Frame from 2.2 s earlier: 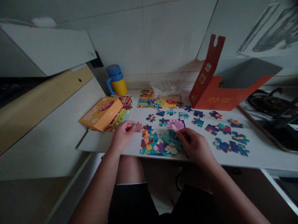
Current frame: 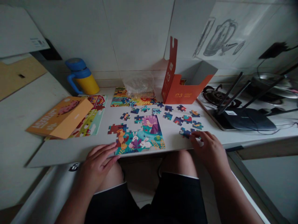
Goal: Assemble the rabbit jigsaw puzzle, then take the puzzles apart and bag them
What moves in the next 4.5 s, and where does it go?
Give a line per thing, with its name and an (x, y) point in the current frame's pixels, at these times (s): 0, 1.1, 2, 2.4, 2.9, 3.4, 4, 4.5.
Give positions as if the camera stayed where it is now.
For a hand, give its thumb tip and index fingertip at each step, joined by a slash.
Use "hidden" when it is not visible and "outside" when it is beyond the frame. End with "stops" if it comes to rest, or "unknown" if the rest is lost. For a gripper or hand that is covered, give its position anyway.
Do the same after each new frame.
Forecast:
dark blue puzzle piece: (185, 133) (185, 133) (176, 129) (156, 128) stops
reddish-brown puzzle piece: hidden hidden hidden hidden hidden (103, 122) (98, 141) (99, 142)
left hand: (116, 157)/(118, 149) (119, 157)/(118, 148) (115, 154)/(116, 148) (104, 114)/(102, 110) (106, 112)/(100, 109) (105, 120)/(102, 122) (104, 144)/(98, 132) (94, 143)/(96, 143)
right hand: (191, 137)/(192, 135) (185, 138)/(189, 133) (178, 133)/(183, 131) (159, 130)/(161, 128) (160, 131)/(162, 128) (159, 131)/(162, 129) (158, 133)/(161, 130) (158, 134)/(161, 130)

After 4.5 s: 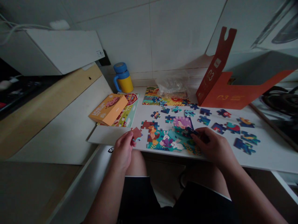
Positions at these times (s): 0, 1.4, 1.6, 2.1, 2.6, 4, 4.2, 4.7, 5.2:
reddish-brown puzzle piece: (136, 133) (143, 140) (143, 140) (142, 141) (142, 141) (143, 131) (143, 131) (143, 132) (143, 134)
left hand: (133, 133)/(133, 133) (142, 142)/(139, 142) (143, 143)/(141, 141) (133, 136)/(134, 138) (144, 151)/(144, 136) (145, 138)/(144, 129) (145, 136)/(144, 129) (143, 133)/(143, 128) (143, 131)/(143, 126)

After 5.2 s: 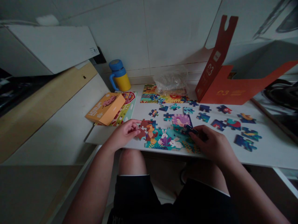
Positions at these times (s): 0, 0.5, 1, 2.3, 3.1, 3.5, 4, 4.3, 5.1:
left hand: (140, 131)/(141, 125) (144, 127)/(146, 129) (145, 139)/(147, 134) (144, 137)/(146, 132) (144, 136)/(147, 133) (144, 138)/(147, 134) (144, 138)/(147, 135) (144, 137)/(147, 133) (141, 138)/(146, 133)

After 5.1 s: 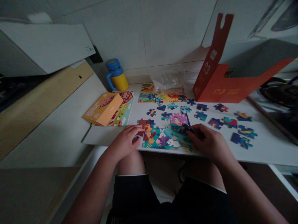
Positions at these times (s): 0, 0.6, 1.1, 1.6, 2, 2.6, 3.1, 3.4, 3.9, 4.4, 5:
dark blue puzzle piece: (184, 129) (184, 129) (185, 128) (191, 128) (194, 129) (187, 128) (185, 131) (185, 132) (186, 131) (187, 128) (188, 128)
left hand: (139, 138)/(144, 132) (139, 138)/(144, 133) (140, 139)/(145, 133) (162, 146)/(167, 143) (187, 138)/(189, 131) (183, 128)/(180, 126) (182, 129)/(183, 128) unknown
right hand: (188, 134)/(191, 131) (188, 133)/(191, 131) (190, 132)/(191, 131) (194, 131)/(197, 126) (196, 133)/(195, 133) (193, 136)/(193, 136) (195, 135)/(192, 134) (192, 135)/(194, 139) (194, 135)/(194, 138) (195, 131)/(196, 135) (197, 131)/(197, 135)

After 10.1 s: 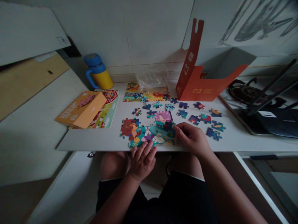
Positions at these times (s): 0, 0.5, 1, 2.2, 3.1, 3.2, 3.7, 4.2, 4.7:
light blue patterned puzzle piece: (144, 99) (144, 99) (144, 99) (144, 99) (144, 97) (144, 96) (131, 106) (120, 142) (113, 151)
left hand: (152, 155)/(156, 148) (152, 155)/(156, 149) (152, 155)/(156, 149) (159, 129)/(160, 131) (146, 103)/(142, 97) (146, 101)/(142, 96) (137, 111)/(132, 107) (123, 143)/(117, 138) (114, 147)/(114, 140)

